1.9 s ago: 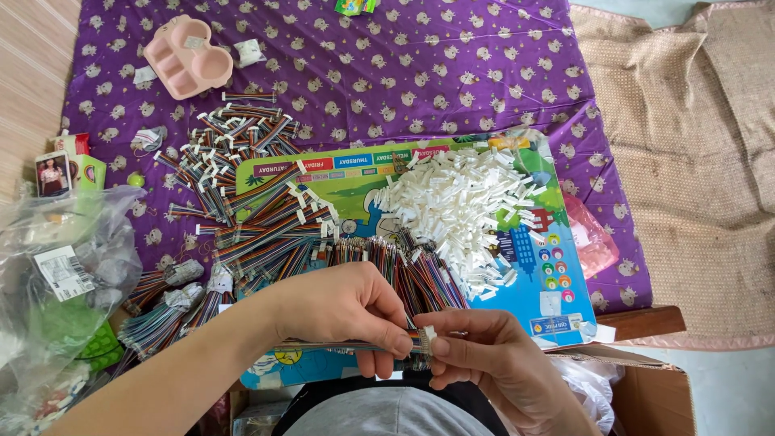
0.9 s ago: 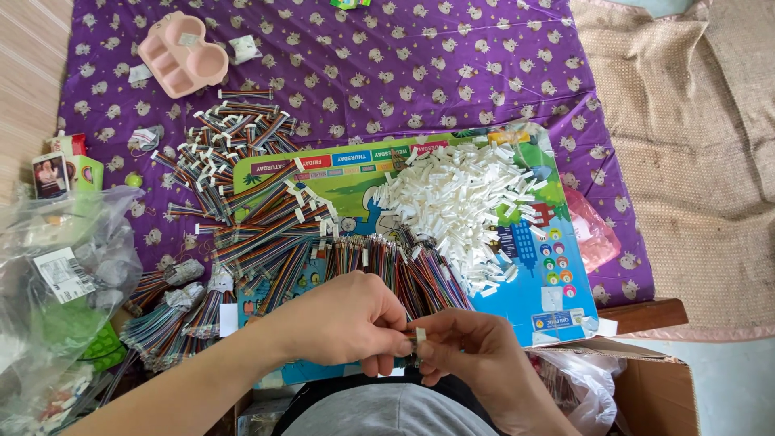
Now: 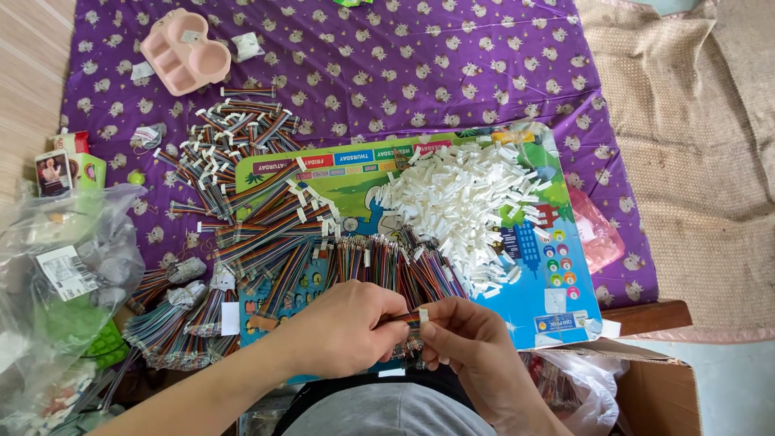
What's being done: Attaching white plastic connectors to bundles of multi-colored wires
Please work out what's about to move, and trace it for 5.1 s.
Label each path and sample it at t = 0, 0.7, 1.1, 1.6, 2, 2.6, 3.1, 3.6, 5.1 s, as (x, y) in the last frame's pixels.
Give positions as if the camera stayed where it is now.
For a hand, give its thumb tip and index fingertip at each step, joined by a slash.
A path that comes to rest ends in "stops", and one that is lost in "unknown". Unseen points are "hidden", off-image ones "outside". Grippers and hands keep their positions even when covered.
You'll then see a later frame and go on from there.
multi-colored wire bundle: (357, 337) (362, 342) (299, 254) hidden hidden hidden hidden hidden hidden
white plastic connector: (424, 321) (419, 328) (349, 234) hidden hidden hidden hidden hidden hidden
left hand: (407, 327)/(388, 350) (395, 314)/(381, 326) (331, 238)/(334, 247) (311, 223)/(312, 218) (429, 158)/(424, 146) (470, 177)/(470, 170) (354, 309)/(332, 312) (336, 329)/(329, 302) (387, 254)/(403, 251)
right hand: (421, 329)/(419, 317) (419, 336)/(416, 326) (478, 244)/(471, 237) (489, 140)/(492, 122) (476, 169)/(472, 154) (488, 177)/(490, 193) (535, 180)/(530, 183) (403, 294)/(387, 315) (400, 366)/(436, 377)

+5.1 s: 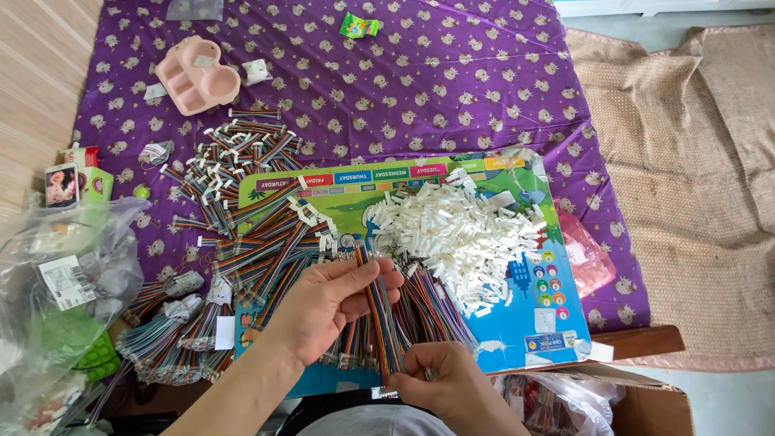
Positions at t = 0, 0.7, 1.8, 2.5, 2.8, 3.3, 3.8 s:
multi-colored wire bundle: (379, 317) (371, 345) (368, 366) (365, 381) (367, 376) (374, 382) (370, 376)
left hand: (376, 268)/(392, 265) (400, 296)/(410, 306) (416, 336)/(410, 351) (413, 342)/(423, 349) (414, 339)/(423, 347) (414, 345)/(424, 353) (412, 341)/(423, 346)
right hand: (387, 379)/(422, 390) (413, 334)/(398, 338) (413, 297)/(403, 316) (422, 299)/(393, 320) (426, 303)/(430, 340) (428, 304)/(448, 362) (429, 305)/(396, 314)

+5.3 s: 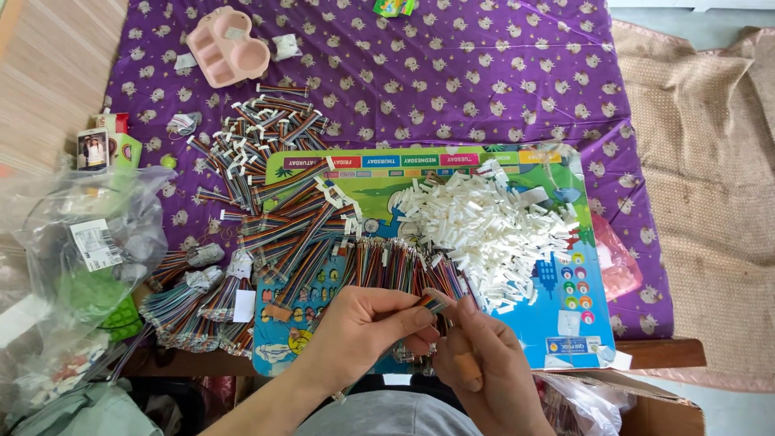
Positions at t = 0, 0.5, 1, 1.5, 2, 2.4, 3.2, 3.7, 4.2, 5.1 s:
multi-colored wire bundle: (387, 348) (388, 350) (390, 356) (392, 363) (389, 362) (385, 364) (380, 349) (370, 356) (358, 377) (353, 381)
white plastic connector: hidden hidden hidden hidden hidden hidden hidden hidden (429, 328) (424, 361)
handful of white connectors: hidden hidden hidden hidden hidden hidden hidden (457, 339) (453, 356) (469, 389)
left hand: (431, 315)/(447, 315) (436, 324)/(451, 316) (433, 326)/(447, 322) (436, 333)/(452, 337) (435, 333)/(448, 330) (432, 333)/(441, 343) (429, 325)/(431, 340) (419, 328)/(425, 340) (413, 360)/(416, 375) (414, 390)/(413, 401)
right hand: (467, 301)/(422, 296) (466, 307)/(463, 358) (465, 303)/(440, 340) (456, 301)/(466, 372) (459, 302)/(459, 375) (439, 301)/(413, 310) (447, 315)/(436, 312) (457, 319)/(438, 295) (423, 332)/(424, 307) (424, 369)/(420, 363)

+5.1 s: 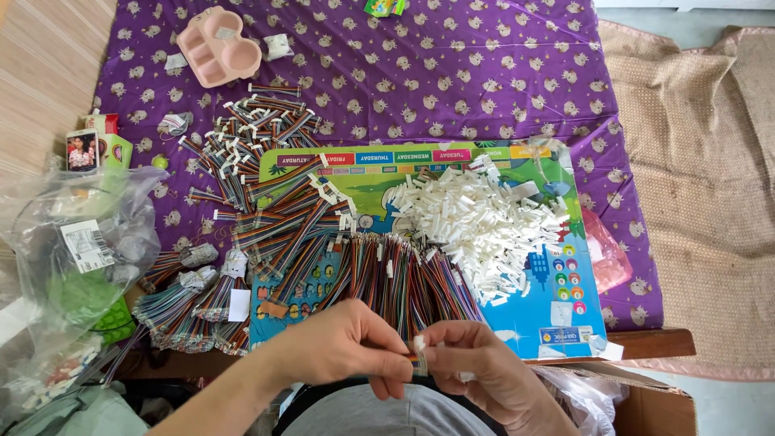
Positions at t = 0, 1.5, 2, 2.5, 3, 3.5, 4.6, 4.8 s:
multi-colored wire bundle: (351, 367) (344, 358) (350, 359) (349, 356) (356, 343) (332, 303) hidden hidden
multi-colored wire bundle: hidden hidden hidden hidden hidden hidden (364, 297) (387, 295)
white plastic connector: (420, 348) (422, 352) (424, 344) (418, 343) (421, 328) (392, 288) hidden hidden
handful of white connectors: (465, 373) (459, 352) (459, 347) (453, 348) (455, 337) hidden (398, 345) (424, 362)
left hand: (411, 372)/(411, 384) (407, 361)/(399, 371) (410, 359)/(398, 371) (401, 350)/(383, 375) (413, 334)/(388, 350) (381, 300)/(374, 313) (375, 308)/(364, 329) (383, 315)/(396, 315)
right hand: (421, 355)/(416, 349) (423, 358)/(421, 349) (422, 350)/(425, 349) (414, 349)/(419, 353) (418, 336)/(418, 330) (406, 296)/(400, 300) (372, 310)/(358, 331) (398, 338)/(416, 356)

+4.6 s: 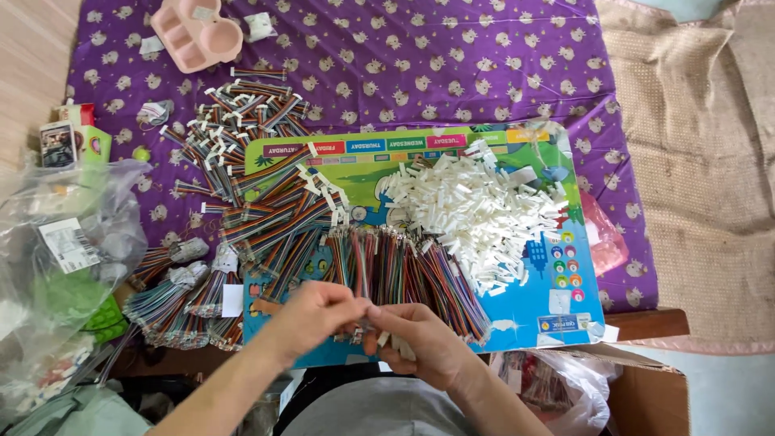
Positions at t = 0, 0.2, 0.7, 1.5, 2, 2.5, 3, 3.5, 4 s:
multi-colored wire bundle: (361, 297) (384, 295) (382, 304) (389, 356) (385, 349) (376, 359) (375, 360) (371, 365) (383, 361)
handful of white connectors: (397, 345) (424, 363) hidden hidden hidden hidden hidden hidden hidden
left hand: (373, 308)/(362, 329) (381, 316)/(395, 314) (380, 259)/(396, 265) (429, 320)/(415, 343) (430, 318)/(432, 333) (424, 325)/(429, 329) (421, 325)/(428, 327) (421, 331)/(425, 331) (424, 320)/(434, 330)
right hand: (370, 310)/(356, 332) (398, 339)/(416, 357) (400, 365)/(394, 380) (429, 286)/(410, 293) (434, 287)/(418, 295) (438, 292)/(425, 320) (445, 296)/(457, 352) (447, 296)/(454, 356) (437, 287)/(418, 307)

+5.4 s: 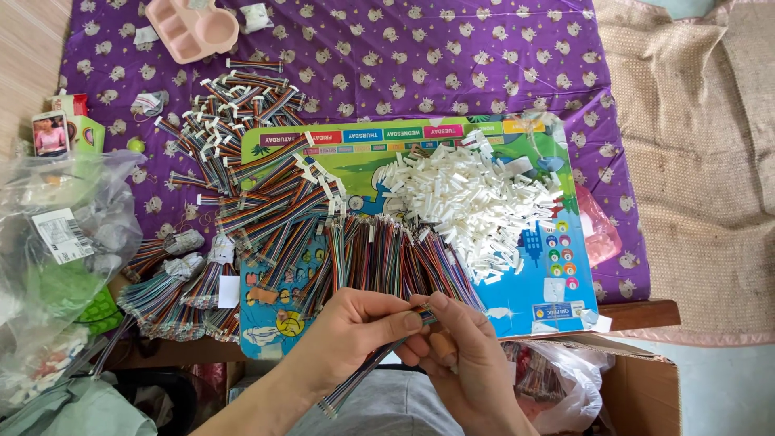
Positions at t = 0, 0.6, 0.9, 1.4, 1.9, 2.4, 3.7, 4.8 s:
multi-colored wire bundle: (378, 357) (358, 357) (355, 366) (344, 375) (333, 358) (331, 352) (336, 359) (343, 323)
white plastic connector: hidden hidden hidden (409, 337) (418, 341) (415, 337) (410, 339) (408, 304)
handful of white connectors: hidden (444, 337) (450, 361) (452, 367) (459, 366) (460, 362) (453, 340) (447, 314)
left hand: (423, 321)/(436, 331) (406, 325)/(415, 334) (406, 340)/(409, 356) (405, 363)/(403, 375) (399, 352)/(392, 366) (397, 347)/(390, 361) (399, 355)/(386, 367) (399, 317)/(369, 324)
right hand: (437, 296)/(412, 301) (432, 312)/(425, 278) (413, 340)/(406, 329) (413, 342)/(405, 337) (420, 346)/(406, 337) (419, 342)/(410, 330) (407, 342)/(407, 343) (407, 310)/(407, 306)

